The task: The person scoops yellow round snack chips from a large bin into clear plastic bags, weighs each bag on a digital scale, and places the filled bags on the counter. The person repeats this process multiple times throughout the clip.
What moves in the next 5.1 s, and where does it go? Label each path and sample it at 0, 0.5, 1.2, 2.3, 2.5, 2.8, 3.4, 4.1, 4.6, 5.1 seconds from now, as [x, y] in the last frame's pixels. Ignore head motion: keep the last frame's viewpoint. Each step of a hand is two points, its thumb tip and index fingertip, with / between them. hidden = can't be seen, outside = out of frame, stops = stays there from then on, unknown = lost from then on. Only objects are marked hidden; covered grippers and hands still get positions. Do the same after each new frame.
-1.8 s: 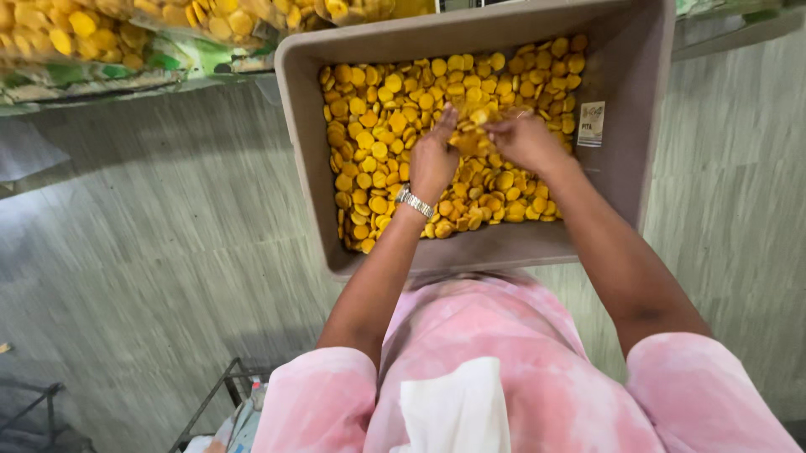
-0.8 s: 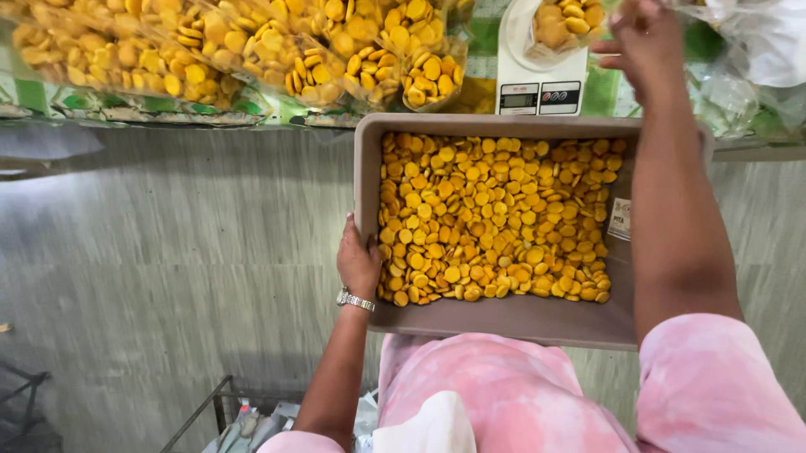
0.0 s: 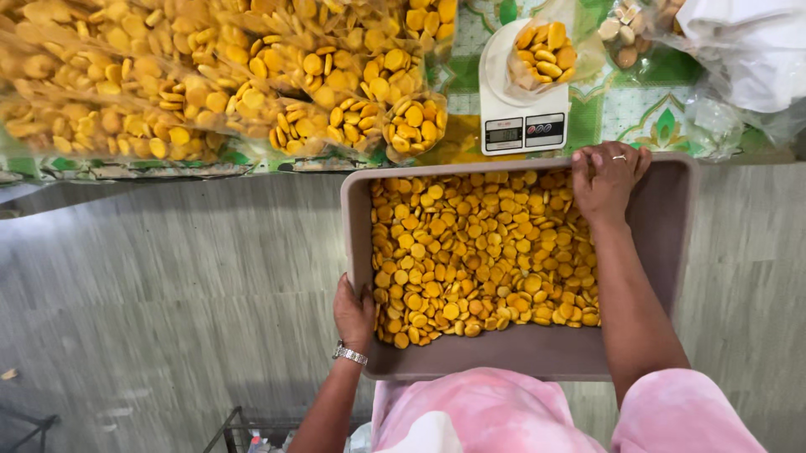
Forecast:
gray-brown plastic bin of yellow chips: [514, 264] [515, 267] [516, 264] [514, 261] [503, 259] [479, 253] [503, 262] [504, 257] [507, 257] [527, 275]
clear plastic snack bag with white label: [542, 57] [542, 57] [542, 57] [483, 31] [445, 15] outside outside hidden hidden hidden
clear plastic snack bag with white label: [614, 241] [614, 241] [614, 241] [614, 241] [614, 241] [614, 241] [614, 241] [616, 239] [576, 213] [481, 275]
left hand: [366, 288]/[346, 273] [369, 287]/[350, 272] [369, 286]/[347, 272] [378, 283]/[359, 262] [385, 281]/[369, 258] [389, 280]/[377, 259] [398, 283]/[385, 262] [353, 274]/[330, 255] [348, 269]/[324, 252] [457, 269]/[431, 252]
right hand: [576, 156]/[582, 158] [554, 70]/[552, 37] [627, 123]/[630, 102] [522, 16]/[526, 6] unknown

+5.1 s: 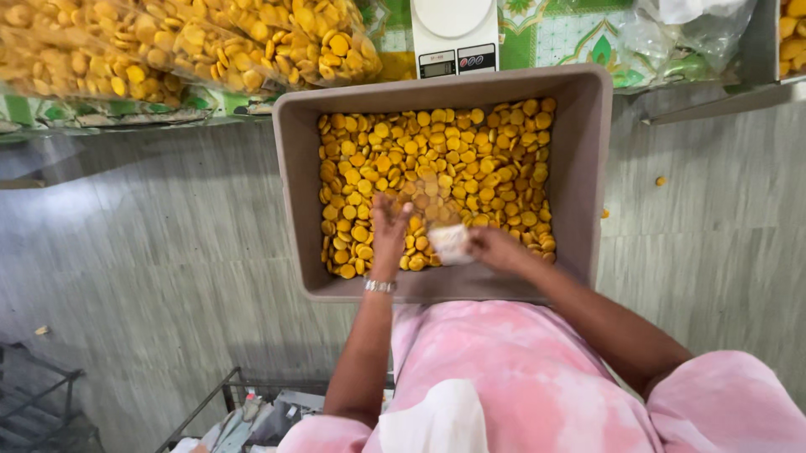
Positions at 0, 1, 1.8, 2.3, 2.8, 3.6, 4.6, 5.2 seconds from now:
clear plastic snack bag with white label: [441, 224] [459, 231] [479, 220] [481, 212] [473, 183] [468, 154] [474, 174] [488, 172]
left hand: [403, 209]/[383, 195] [413, 158]/[428, 181] [454, 169]/[458, 174] [464, 179]/[473, 179] [474, 178]/[460, 170] [454, 169]/[451, 139] [437, 143]/[444, 133] [440, 159]/[453, 141]
right hand: [469, 241]/[469, 236] [430, 181]/[441, 185] [465, 154]/[470, 160] [476, 155]/[485, 171] [469, 157]/[479, 147] [503, 146]/[486, 133] [459, 184]/[451, 170] [464, 202]/[455, 194]

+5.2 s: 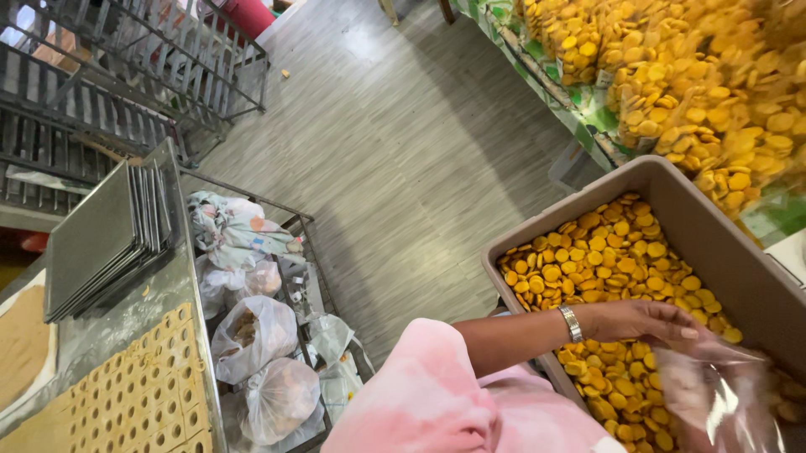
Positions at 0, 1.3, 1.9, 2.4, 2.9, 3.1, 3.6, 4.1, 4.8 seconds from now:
gray-brown plastic bin of yellow chips: [649, 317] [649, 317] [649, 317] [693, 336] [665, 340] [664, 340] [670, 324] [661, 333] [663, 334]
clear plastic snack bag with white label: [712, 390] [638, 355] [601, 332] [596, 244] [580, 247] [581, 247] [590, 233] [646, 268] [578, 247]
handful of yellow round chips: hidden hidden hidden hidden hidden [560, 329] [552, 321] [620, 339] hidden
left hand: [693, 336]/[714, 339] [601, 292]/[615, 293] [589, 315]/[609, 317] [537, 241]/[567, 225] [525, 244]/[551, 224] [527, 243]/[554, 222] [538, 230]/[574, 211] [586, 282]/[644, 278] [542, 244]/[580, 217]
right hand: [647, 376]/[644, 362] [681, 404]/[674, 394] [613, 367]/[611, 352] [698, 365]/[723, 379] [588, 320]/[578, 327] [582, 313]/[556, 312] [589, 316]/[565, 295] [674, 336]/[641, 306] [647, 399]/[666, 400]

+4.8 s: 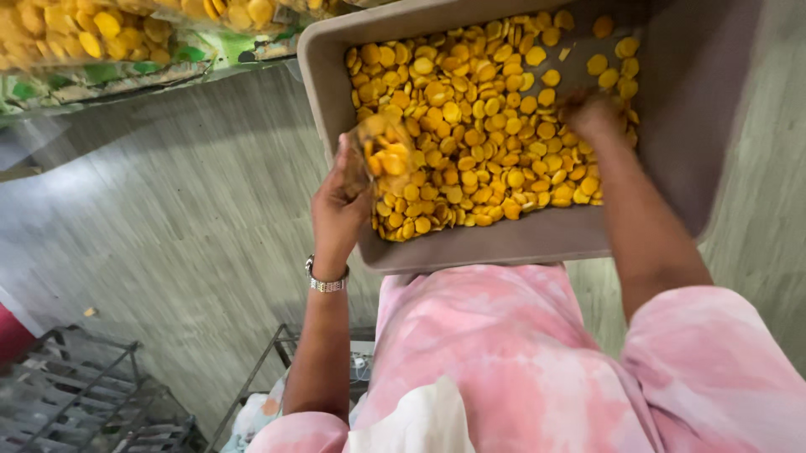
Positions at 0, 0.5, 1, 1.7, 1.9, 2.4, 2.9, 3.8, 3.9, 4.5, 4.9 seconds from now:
clear plastic snack bag with white label: [384, 151] [380, 137] [386, 139] [382, 142] [380, 142] [396, 140] [406, 141] [374, 148] [376, 146] [381, 135] [378, 144]
handful of yellow round chips: hidden hidden hidden [477, 188] [453, 201] [477, 191] [454, 193] hidden hidden hidden hidden
left hand: [368, 190]/[348, 137] [365, 187]/[344, 135] [373, 188]/[355, 132] [358, 204]/[343, 151] [356, 207]/[344, 155] [388, 200]/[368, 143] [399, 198]/[390, 141] [358, 195]/[335, 148] [361, 195]/[337, 148] [370, 180]/[348, 130] [367, 190]/[345, 139]
right hand: [562, 112]/[569, 92] [543, 122]/[547, 110] [710, 36]/outside [467, 152]/[457, 166] [451, 160]/[432, 179] [495, 151]/[452, 159] [475, 176]/[444, 154] [504, 144]/[514, 135] [501, 147]/[510, 139] outside [446, 180]/[481, 136]

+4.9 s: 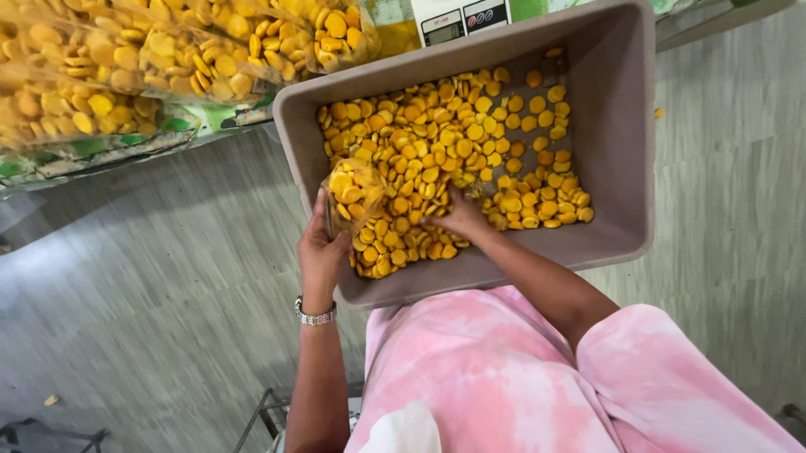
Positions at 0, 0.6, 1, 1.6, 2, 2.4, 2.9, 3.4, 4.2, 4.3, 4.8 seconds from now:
clear plastic snack bag with white label: [354, 191] [357, 191] [367, 189] [369, 189] [397, 172] [421, 149] [415, 133] [418, 138] [407, 141] [406, 142] [423, 144]
left hand: [346, 234]/[323, 190] [350, 232]/[322, 187] [380, 236]/[335, 186] [350, 215]/[337, 177] [370, 192]/[366, 152] [390, 179]/[389, 134] [404, 163]/[400, 117] [393, 164]/[391, 119] stops
right hand: [421, 221]/[449, 179] [440, 211]/[449, 188] [390, 208]/[404, 175] [389, 193]/[377, 169] [424, 184]/[407, 148] [448, 162]/[432, 120] [427, 149]/[417, 134] [537, 111]/[525, 103] [416, 159]/[415, 147] [414, 161]/[413, 152] [480, 162]/[481, 142]

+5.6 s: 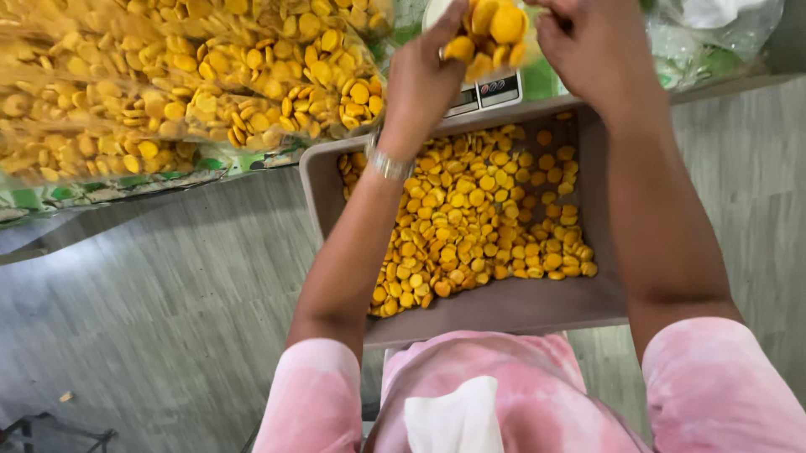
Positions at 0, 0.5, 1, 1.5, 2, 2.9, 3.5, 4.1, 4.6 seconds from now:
gray-brown plastic bin of yellow chips: [476, 229] [476, 229] [485, 228] [493, 228] stops
clear plastic snack bag with white label: [491, 35] [476, 27] [474, 21] stops
left hand: [450, 64]/[455, 4] [435, 64]/[415, 26] [336, 194]/[302, 193] [334, 199]/[313, 196] stops
right hand: [544, 23]/[538, 7] [510, 7]/outside [493, 180]/[491, 175] [503, 27]/[499, 20] [516, 60]/[519, 24] [494, 10]/[497, 5] [529, 47]/outside [522, 83]/[526, 16] [531, 19]/outside

